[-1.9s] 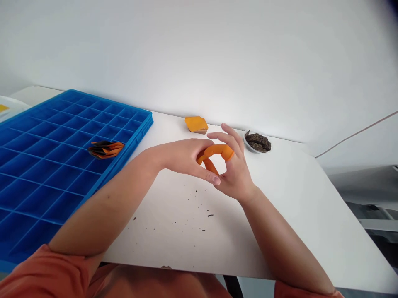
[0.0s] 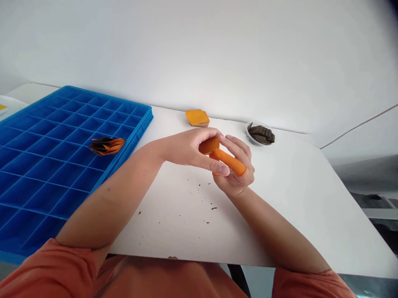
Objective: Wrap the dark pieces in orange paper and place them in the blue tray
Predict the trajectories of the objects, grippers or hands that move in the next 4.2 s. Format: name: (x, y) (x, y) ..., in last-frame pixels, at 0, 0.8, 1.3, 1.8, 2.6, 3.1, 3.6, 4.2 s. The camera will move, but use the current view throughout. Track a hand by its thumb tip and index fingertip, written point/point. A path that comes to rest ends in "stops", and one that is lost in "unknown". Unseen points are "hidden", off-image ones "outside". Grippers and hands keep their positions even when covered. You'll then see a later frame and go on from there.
orange paper pouch: (209, 146) (208, 150) (209, 151) (210, 150) (212, 154) (208, 151) (203, 151) (202, 158)
left hand: (229, 174)/(223, 152) (231, 183)/(228, 156) (232, 186)/(227, 159) (228, 184)/(230, 153) (242, 188)/(240, 165) (230, 183)/(230, 160) (216, 179)/(224, 147) (214, 176)/(216, 159)
right hand: (217, 160)/(214, 153) (217, 152)/(222, 142) (215, 156)/(222, 145) (220, 158)/(218, 152) (222, 154)/(221, 153) (213, 151)/(214, 146) (214, 153)/(212, 154) (204, 159)/(203, 161)

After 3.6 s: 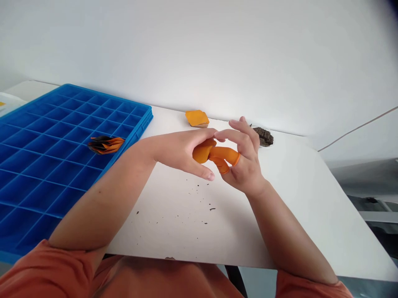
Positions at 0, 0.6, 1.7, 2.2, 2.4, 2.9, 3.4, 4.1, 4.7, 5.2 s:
orange paper pouch: (202, 151) (201, 158) (206, 160) (204, 157) (203, 157) (206, 152) (209, 148) (207, 141) (204, 142) (203, 141)
left hand: (215, 180)/(224, 148) (213, 176)/(215, 160) (198, 173)/(215, 158) (212, 177)/(221, 157) (213, 175)/(220, 158) (217, 170)/(218, 148) (219, 166)/(213, 143) (218, 157)/(209, 137) (211, 154)/(207, 140) (209, 152)/(205, 138)
right hand: (213, 154)/(211, 154) (204, 160)/(202, 161) (218, 164)/(217, 173) (210, 165)/(213, 168) (209, 166)/(210, 167) (215, 163)/(212, 163) (231, 156)/(215, 157) (273, 137)/(274, 133) (263, 145)/(268, 148) (268, 142)/(270, 144)

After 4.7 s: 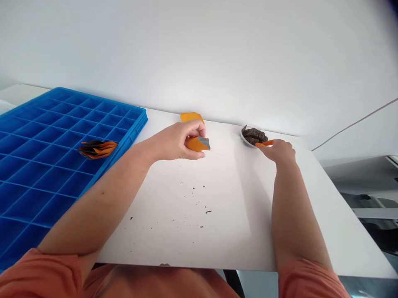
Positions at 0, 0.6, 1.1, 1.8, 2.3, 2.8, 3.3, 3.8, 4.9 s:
orange paper pouch: (197, 144) (196, 143) (196, 143) (199, 146) (201, 152) (196, 160) (192, 164) (190, 165) (185, 158)
flat dark piece: hidden (261, 138) (265, 139) (242, 134) (227, 146) (216, 154) (210, 158) (207, 159) (197, 154)
left hand: (204, 155)/(200, 141) (203, 154)/(199, 140) (203, 154)/(199, 140) (208, 162)/(204, 142) (210, 170)/(207, 146) (204, 181)/(207, 156) (201, 184)/(208, 160) (200, 186)/(206, 164) (195, 177)/(201, 160)
right hand: (258, 145)/(262, 148) (262, 143)/(265, 144) (272, 138)/(273, 138) (260, 136)/(261, 136) (239, 148)/(237, 139) (227, 154)/(223, 154) (222, 155)/(222, 160) (216, 155)/(213, 160) (215, 165)/(201, 160)

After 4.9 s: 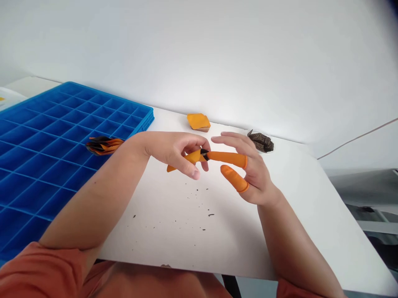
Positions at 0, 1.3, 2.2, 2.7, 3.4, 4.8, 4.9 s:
orange paper pouch: (192, 158) (192, 168) (198, 171) (214, 142) (222, 137) (228, 124) (230, 125)
left hand: (202, 179)/(208, 161) (208, 195)/(195, 176) (208, 202)/(199, 183) (212, 157)/(221, 140) (215, 133)/(207, 138) (219, 133)/(213, 136) (219, 133)/(214, 137)
right hand: (223, 167)/(209, 161) (213, 176)/(203, 172) (207, 172)/(203, 163) (228, 146)/(227, 142) (233, 139)/(232, 136) (234, 136)/(233, 135) (235, 135)/(234, 135)

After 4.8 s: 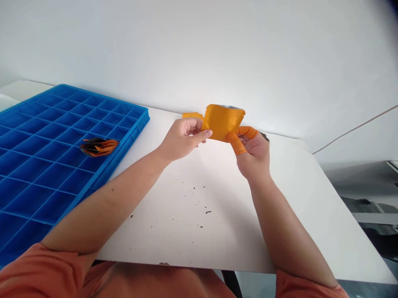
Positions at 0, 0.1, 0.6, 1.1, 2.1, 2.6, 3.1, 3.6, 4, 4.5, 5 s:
orange paper pouch: (223, 123) (224, 123) (220, 130) (214, 133) (210, 143) (212, 146) (212, 145) (214, 147) (202, 150) (117, 77) (94, 131)
left hand: (213, 132)/(208, 135) (214, 132)/(209, 136) (215, 123)/(209, 126) (212, 121)/(209, 125) (215, 132)/(209, 138) (219, 136)/(216, 141) (219, 138)/(217, 142) (219, 142)/(217, 144) (211, 144)/(205, 144) (122, 62)/(115, 62) (103, 121)/(97, 123)
right hand: (228, 134)/(228, 134) (229, 133)/(229, 133) (226, 135)/(226, 136) (218, 140)/(221, 139) (217, 142)/(217, 142) (224, 136)/(221, 139) (224, 135)/(222, 137) (233, 132)/(227, 130) (244, 125)/(236, 124) (228, 133)/(221, 136) (222, 137)/(216, 139)

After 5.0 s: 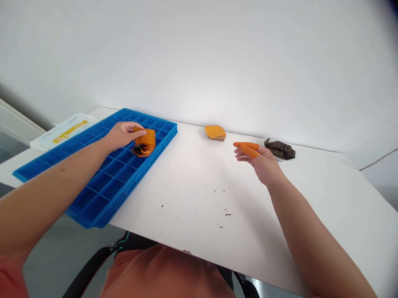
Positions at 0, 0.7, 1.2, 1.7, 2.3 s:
right hand: (240, 144)/(235, 147) (236, 149)/(230, 147) (238, 150)/(229, 143) (236, 151)/(227, 145) (236, 151)/(226, 147)

